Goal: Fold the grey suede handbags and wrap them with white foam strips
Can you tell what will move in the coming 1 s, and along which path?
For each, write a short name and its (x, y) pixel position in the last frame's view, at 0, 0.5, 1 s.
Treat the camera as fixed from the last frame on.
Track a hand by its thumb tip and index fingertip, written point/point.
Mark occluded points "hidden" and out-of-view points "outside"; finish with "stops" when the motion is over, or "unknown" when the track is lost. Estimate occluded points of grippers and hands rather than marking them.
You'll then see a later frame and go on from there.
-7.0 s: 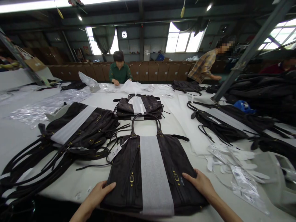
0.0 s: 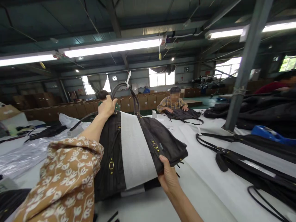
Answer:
grey suede handbag with white foam band: (136, 151) (134, 157) (132, 156)
left hand: (117, 101)/(111, 100) (92, 149)/(88, 147) (99, 158)/(95, 158)
right hand: (160, 154)/(159, 149) (150, 157)/(150, 158) (149, 157)/(152, 158)

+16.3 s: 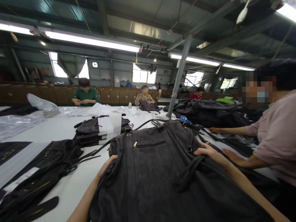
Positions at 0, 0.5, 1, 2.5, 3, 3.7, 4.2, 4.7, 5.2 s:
grey suede handbag with back zipper: (155, 182) (142, 190) hidden (125, 196) (129, 193) (135, 190) (130, 190) (120, 173) (108, 184)
right hand: (194, 151)/(187, 141) (177, 157)/(171, 150) unknown

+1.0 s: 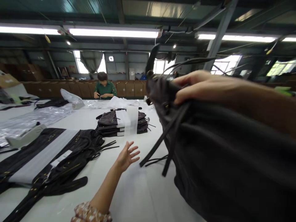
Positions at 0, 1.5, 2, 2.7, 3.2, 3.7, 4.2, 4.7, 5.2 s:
grey suede handbag with back zipper: hidden (144, 192) (149, 191) (155, 190) (149, 188) (141, 171) (127, 176) (127, 167) (121, 174)
left hand: (129, 141)/(134, 142) (109, 168)/(111, 169) unknown

